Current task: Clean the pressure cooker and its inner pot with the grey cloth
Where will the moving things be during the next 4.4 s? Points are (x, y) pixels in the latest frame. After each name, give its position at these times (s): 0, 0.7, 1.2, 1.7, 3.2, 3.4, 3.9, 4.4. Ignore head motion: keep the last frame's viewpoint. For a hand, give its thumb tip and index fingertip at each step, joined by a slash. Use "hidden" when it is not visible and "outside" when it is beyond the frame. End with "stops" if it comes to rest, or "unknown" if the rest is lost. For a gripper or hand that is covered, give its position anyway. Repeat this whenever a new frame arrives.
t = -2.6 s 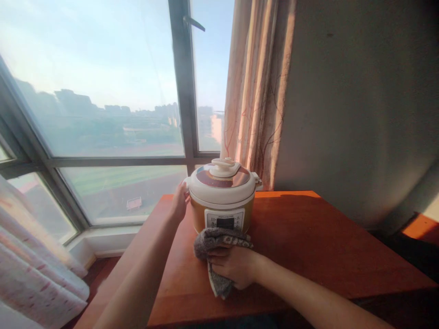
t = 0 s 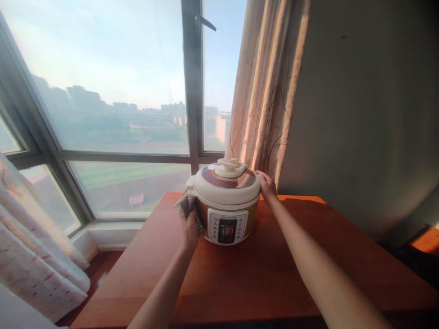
grey patterned cloth: (187, 207) hidden hidden (199, 179) (192, 210) (214, 215) (202, 208) (192, 202)

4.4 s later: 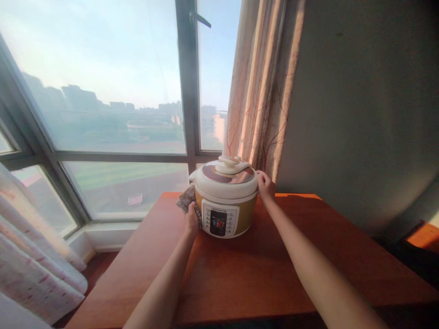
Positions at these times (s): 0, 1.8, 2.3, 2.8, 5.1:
grey patterned cloth: (189, 201) (220, 246) (211, 220) (201, 191) (193, 192)
left hand: (197, 198)/(199, 196) (221, 247)/(224, 243) unknown

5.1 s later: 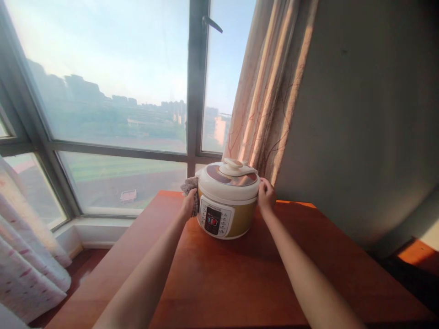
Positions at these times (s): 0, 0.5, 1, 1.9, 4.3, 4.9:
grey patterned cloth: (191, 192) (191, 190) (193, 220) (185, 183) hidden (188, 178)
gold and white pressure cooker body: (226, 216) (224, 217) (223, 223) (221, 221) (221, 222) (221, 230)
left hand: (199, 187)/(200, 189) (197, 185)/(198, 189) (203, 228)/(196, 213) (188, 173)/(193, 174) unknown

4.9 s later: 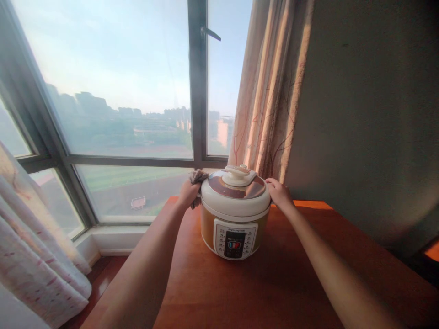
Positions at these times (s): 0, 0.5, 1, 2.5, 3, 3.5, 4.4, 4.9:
grey patterned cloth: (198, 183) (197, 184) (198, 184) hidden (197, 184) (198, 186) (199, 178) (209, 182)
white and brown cooker lid: (235, 188) (233, 190) (236, 187) (319, 255) (317, 256) (315, 251) (323, 246) (323, 246)
right hand: (269, 183)/(263, 184) (224, 168)/(230, 169) (227, 166)/(234, 166) (309, 224)/(313, 223) (302, 226)/(304, 224) (299, 224)/(300, 223) (286, 182)/(282, 180) (261, 191)/(262, 194)

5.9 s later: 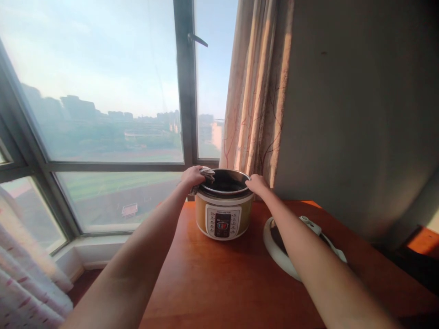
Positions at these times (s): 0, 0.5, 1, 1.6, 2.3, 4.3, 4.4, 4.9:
grey patterned cloth: (206, 175) (208, 174) (198, 147) (168, 251) (186, 260) (173, 230) (185, 231) (250, 273)
gold and white pressure cooker body: (223, 215) (226, 196) stops
black-lined inner pot: (226, 182) (225, 181) (228, 162) (229, 269) (227, 282) (224, 259) (224, 260) (221, 254)
left hand: (207, 180)/(207, 171) (207, 177)/(207, 170) (200, 151)/(199, 140) (176, 261)/(167, 226) (191, 263)/(185, 243) (170, 217)/(175, 216) (190, 218)/(194, 219) (252, 283)/(254, 282)
right hand: (248, 183)/(249, 182) (247, 183)/(249, 182) (256, 156)/(255, 159) (281, 259)/(276, 232) (268, 268)/(266, 250) (259, 245)/(256, 234) (260, 245)/(256, 234) (259, 244)/(253, 237)

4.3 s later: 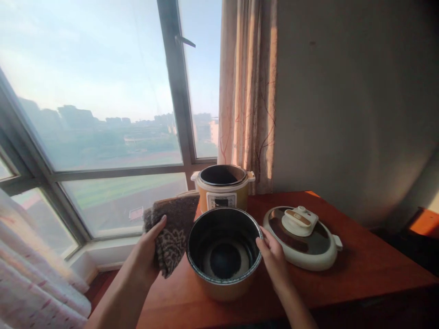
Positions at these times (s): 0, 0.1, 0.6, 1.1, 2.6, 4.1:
grey patterned cloth: (173, 228) (184, 228) (245, 262) (232, 280) (238, 285) (233, 285)
left hand: (170, 217)/(175, 215) (187, 216)/(192, 216) (248, 269)/(250, 269) (269, 306)/(274, 278) (199, 252)/(197, 228) (187, 257)/(190, 274)
right hand: (256, 236)/(254, 227) (256, 237)/(254, 226) (256, 235)/(250, 229) (261, 229)/(253, 228) (233, 314)/(237, 291) (226, 297)/(229, 290)

